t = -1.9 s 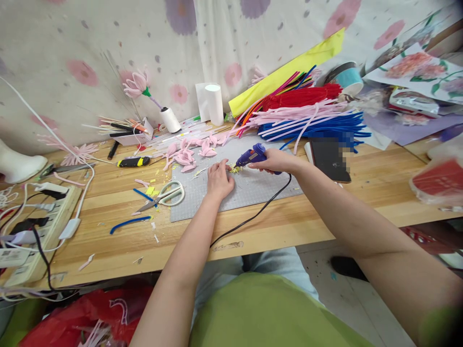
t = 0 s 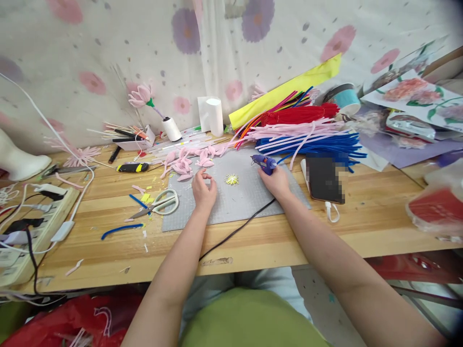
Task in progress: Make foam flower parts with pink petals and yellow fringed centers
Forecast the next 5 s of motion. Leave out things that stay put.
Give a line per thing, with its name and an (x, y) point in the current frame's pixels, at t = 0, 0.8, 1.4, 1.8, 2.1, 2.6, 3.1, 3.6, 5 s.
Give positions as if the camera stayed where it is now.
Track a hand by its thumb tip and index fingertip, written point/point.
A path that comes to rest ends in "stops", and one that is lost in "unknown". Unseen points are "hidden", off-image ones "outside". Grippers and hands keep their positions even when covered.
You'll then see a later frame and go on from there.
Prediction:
yellow fringed flower center: (231, 179) (233, 179) (223, 176) (220, 179) (221, 183) (220, 187) (218, 188) stops
left hand: (211, 180)/(207, 169) (229, 184)/(231, 172) (219, 177)/(210, 172) (217, 178)/(208, 173) (212, 178)/(208, 175) (216, 182)/(208, 175) (216, 185)/(207, 177) stops
right hand: (259, 169)/(262, 169) (262, 172)/(275, 165) (250, 180)/(254, 173) (220, 180)/(224, 168) (219, 182)/(222, 172) (218, 186)/(220, 176) (217, 186)/(218, 176) stops

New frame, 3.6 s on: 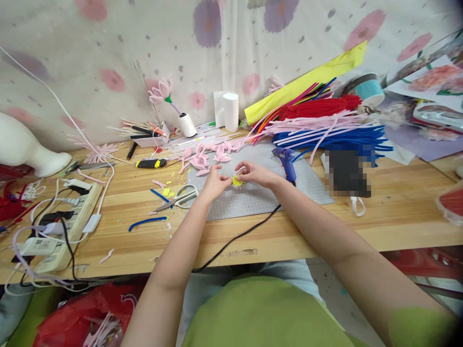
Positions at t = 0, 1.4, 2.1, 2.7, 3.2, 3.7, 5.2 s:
yellow fringed flower center: (237, 181) (235, 181) (231, 177) (237, 173) (234, 169) (232, 168) (227, 169)
left hand: (234, 180)/(223, 167) (237, 180)/(224, 171) (230, 176)/(218, 168) (230, 176)/(234, 170) (223, 177)/(210, 156) (231, 172)/(218, 165) (227, 170)/(215, 165)
right hand: (236, 180)/(236, 171) (235, 181)/(235, 169) (236, 176)/(237, 160) (237, 167)/(236, 162) (236, 167)/(239, 157) (234, 169)/(239, 157) (239, 158)/(242, 160)

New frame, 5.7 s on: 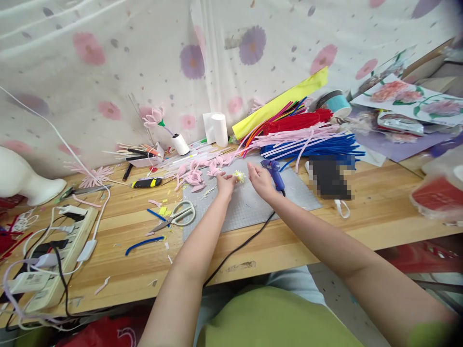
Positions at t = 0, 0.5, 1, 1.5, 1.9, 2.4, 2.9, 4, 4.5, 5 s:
small white strip: (209, 192) (209, 192) (210, 191) (218, 183) (219, 178) hidden hidden hidden hidden hidden
left hand: (238, 176)/(226, 172) (239, 169)/(231, 161) (209, 195)/(208, 188) (211, 184)/(214, 179) (213, 179)/(216, 179) (199, 164)/(200, 165) (205, 173)/(204, 175) (213, 170)/(215, 166) (195, 184)/(195, 175) (199, 192)/(194, 178)
right hand: (247, 163)/(251, 176) (247, 177)/(253, 187) (246, 181)/(252, 188) (247, 181)/(252, 189) (247, 182)/(252, 189) (215, 195)/(216, 184) (223, 186)/(219, 184) (233, 188)/(229, 188) (218, 180)/(212, 175) (216, 183)/(210, 171)

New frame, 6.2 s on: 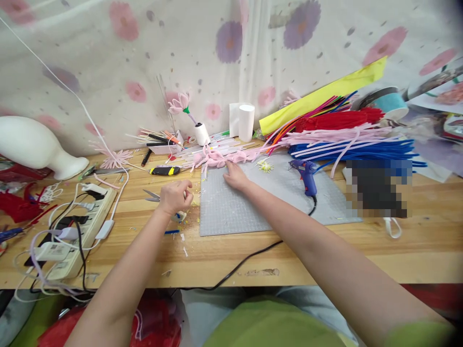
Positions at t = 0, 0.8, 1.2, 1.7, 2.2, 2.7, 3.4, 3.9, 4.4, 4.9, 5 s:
white-handled scissors: (166, 203) (161, 202) (163, 202) (166, 200) (175, 201) (177, 205) stops
left hand: (187, 194)/(190, 189) (182, 190)/(184, 187) (176, 182)/(178, 180) (187, 187)/(188, 185) (196, 200)/(200, 197) (238, 194)/(237, 194) (223, 188)/(223, 187) (230, 192)/(230, 195) (213, 185)/(209, 186) (195, 179)/(190, 176) (199, 180)/(192, 175)
right hand: (224, 175)/(222, 163) (212, 180)/(206, 170) (184, 211)/(191, 192) (194, 215)/(205, 193) (247, 193)/(248, 179) (249, 192)/(248, 180) (251, 189)/(247, 181) (254, 185)/(249, 183) (251, 186)/(248, 182) (245, 164)/(243, 155) (246, 163)/(242, 153)

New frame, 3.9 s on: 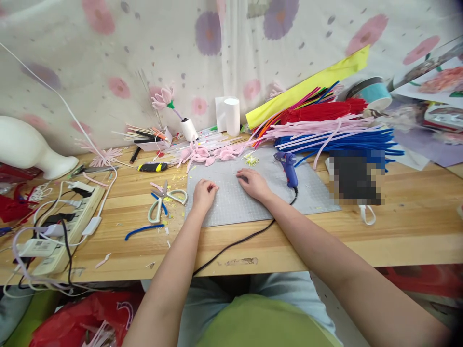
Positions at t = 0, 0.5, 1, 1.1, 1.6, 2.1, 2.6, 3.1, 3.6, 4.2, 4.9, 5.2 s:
pink petal: hidden (227, 155) (227, 155) (226, 154) (224, 176) (226, 170) (226, 172) (226, 176) (219, 171) (191, 167) (210, 168) (210, 167)
pink petal: (210, 161) (210, 161) (210, 161) (210, 161) (210, 161) (210, 161) (210, 161) (210, 161) (210, 161) (211, 163) (227, 175) (227, 176)
pink petal: hidden hidden hidden hidden (200, 159) (200, 159) (202, 166) (205, 172) (195, 170) stops
left hand: (216, 187)/(216, 189) (199, 180)/(195, 181) (181, 175)/(175, 172) (185, 176)/(177, 171) (201, 172)/(201, 169) (201, 167)/(203, 158) (197, 170)/(200, 167) (223, 181)/(224, 173) (224, 178)/(222, 181) (199, 170)/(199, 174) (218, 174)/(217, 177) (217, 174)/(216, 174)
right hand: (240, 179)/(235, 177) (236, 180)/(234, 176) (232, 159)/(230, 150) (232, 158)/(229, 148) (227, 174)/(225, 172) (235, 172)/(229, 166) (234, 171)/(233, 171) (230, 176)/(227, 166) (219, 169)/(220, 165) (214, 164)/(210, 163) (230, 173)/(230, 168) (268, 185)/(272, 187)

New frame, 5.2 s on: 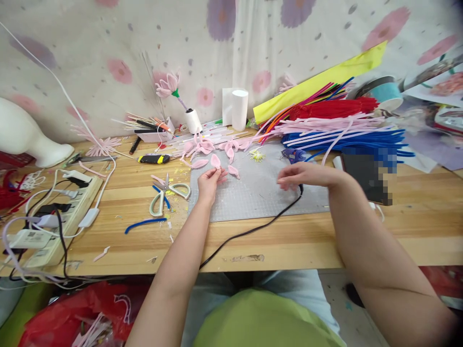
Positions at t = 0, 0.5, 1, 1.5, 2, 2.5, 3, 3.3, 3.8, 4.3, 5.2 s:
blue hot glue gun: (295, 157) (289, 153) (240, 154) (239, 160) (245, 162) (247, 159) (248, 160) (247, 159) (248, 159) (245, 161) (250, 159)
pink petal: (216, 161) (217, 160) (222, 165) (228, 174) (235, 177) (235, 175) (237, 175) (237, 176) (234, 173) (233, 176) (231, 169)
left hand: (222, 168)/(222, 169) (222, 168)/(222, 167) (235, 173)/(233, 173) (227, 173)/(225, 175) (238, 178)/(232, 183) (229, 170)/(229, 177) (235, 175)/(233, 173) (234, 175)/(231, 173) (233, 172)/(228, 175) (233, 172)/(227, 180) (230, 171)/(224, 163)
right hand: (276, 181)/(280, 184) (276, 159)/(281, 161) (225, 167)/(233, 159) (228, 175)/(233, 162) (236, 179)/(240, 170) (233, 176)/(240, 171) (234, 176)/(241, 171) (233, 176)/(240, 171) (233, 173)/(240, 169) (230, 176)/(237, 172) (236, 169)/(241, 167)

